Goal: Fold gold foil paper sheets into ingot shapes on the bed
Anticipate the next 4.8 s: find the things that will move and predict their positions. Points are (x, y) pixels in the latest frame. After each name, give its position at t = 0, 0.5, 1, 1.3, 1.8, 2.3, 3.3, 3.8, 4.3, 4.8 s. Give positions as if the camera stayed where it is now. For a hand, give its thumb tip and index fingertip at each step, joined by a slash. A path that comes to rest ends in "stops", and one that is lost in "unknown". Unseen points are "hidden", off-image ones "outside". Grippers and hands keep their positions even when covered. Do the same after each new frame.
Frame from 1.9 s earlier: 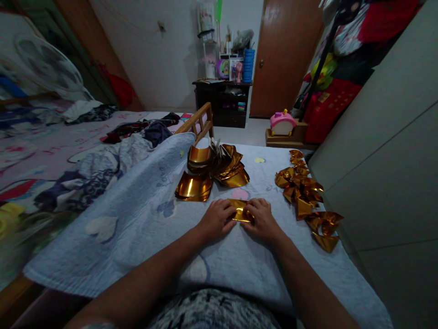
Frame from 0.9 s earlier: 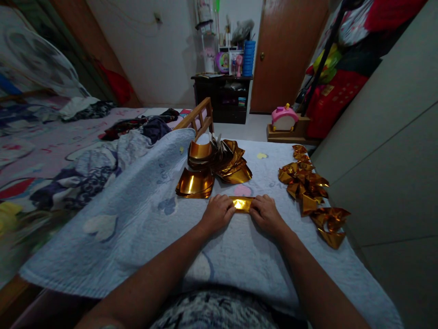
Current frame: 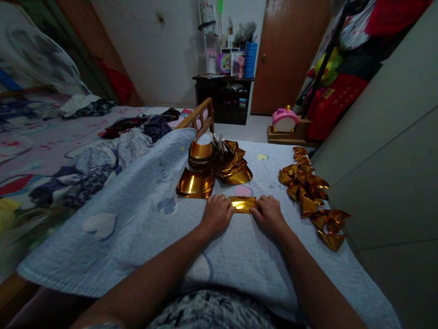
left hand: (234, 206)/(230, 210) (234, 206)/(230, 209) (234, 207)/(230, 209) (232, 207)/(231, 207) (238, 217)/(237, 219) (239, 221)/(245, 214) (228, 222)/(233, 218) (230, 221)/(236, 215) (228, 222)/(234, 216) (229, 219)/(232, 220)
right hand: (251, 208)/(254, 212) (252, 207)/(255, 212) (251, 207)/(255, 212) (252, 207)/(255, 212) (253, 206)/(257, 209) (254, 205)/(252, 208) (240, 208)/(244, 207) (240, 208)/(243, 200) (252, 208)/(255, 192) (263, 203)/(264, 192)

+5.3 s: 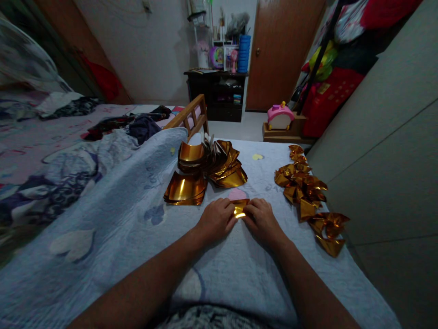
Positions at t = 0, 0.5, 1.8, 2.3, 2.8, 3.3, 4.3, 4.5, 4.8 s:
gold foil paper sheet with white backing: (240, 208) (243, 207) (245, 217) (245, 220) (247, 225) (247, 226) (247, 226) (248, 221) (243, 208)
left hand: (236, 219)/(233, 214) (235, 212)/(237, 214) (243, 214)/(247, 214) (243, 217)/(245, 201) (242, 222)/(251, 208) (241, 225)/(246, 212) (239, 223)/(241, 222) (237, 217)/(238, 215) (231, 208)/(231, 206)
right hand: (243, 215)/(243, 214) (249, 211)/(248, 199) (248, 210)/(247, 204) (244, 210)/(245, 212) (242, 219)/(243, 213) (239, 219)/(242, 213) (239, 217)/(244, 211) (239, 217)/(239, 208) (241, 214)/(244, 206)

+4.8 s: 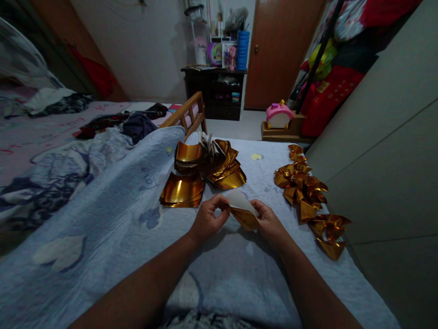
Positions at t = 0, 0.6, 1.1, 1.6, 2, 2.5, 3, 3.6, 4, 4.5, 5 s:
left hand: (230, 210)/(229, 209) (224, 200)/(229, 212) (230, 209)/(233, 205) (230, 210)/(234, 209) (232, 210)/(233, 208) (231, 208)/(233, 205) (231, 206)/(230, 203) (231, 208)/(232, 204) (231, 206)/(230, 203) (231, 206)/(232, 205) (233, 210)/(234, 208)
right hand: (240, 217)/(243, 209) (250, 208)/(254, 199) (252, 206)/(256, 194) (253, 208)/(254, 195) (252, 206)/(257, 200) (252, 214)/(248, 210) (245, 220)/(239, 215) (244, 221)/(236, 218) (245, 219)/(239, 214) (248, 217)/(244, 215) (248, 214)/(248, 215)

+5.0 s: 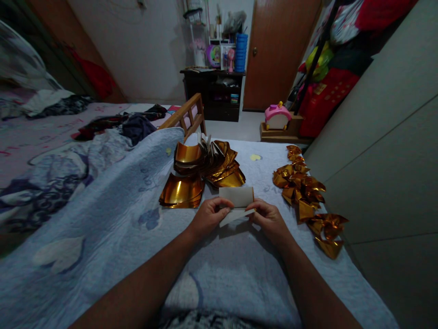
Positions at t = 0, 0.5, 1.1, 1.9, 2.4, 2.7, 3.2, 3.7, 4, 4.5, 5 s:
left hand: (232, 210)/(234, 209) (238, 230)/(237, 209) (234, 211)/(236, 213) stops
right hand: (247, 214)/(247, 215) (251, 207)/(250, 208) (250, 208)/(248, 209) (251, 208)/(251, 213) (250, 208)/(252, 208) (250, 208)/(251, 209) (251, 205)/(253, 208) (251, 206)/(254, 204) (251, 206)/(258, 191) (249, 206)/(249, 206) (249, 208)/(250, 207)

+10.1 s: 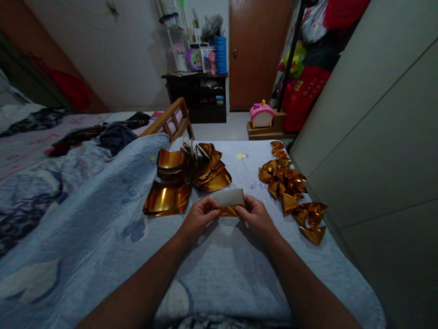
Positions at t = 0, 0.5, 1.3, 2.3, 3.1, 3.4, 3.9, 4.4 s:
right hand: (234, 208)/(234, 205) (233, 209)/(234, 208) (232, 213)/(236, 215) (233, 216)/(232, 219) (233, 214)/(234, 220) (233, 215)/(233, 220) (232, 216)/(231, 220) (232, 212)/(231, 217)

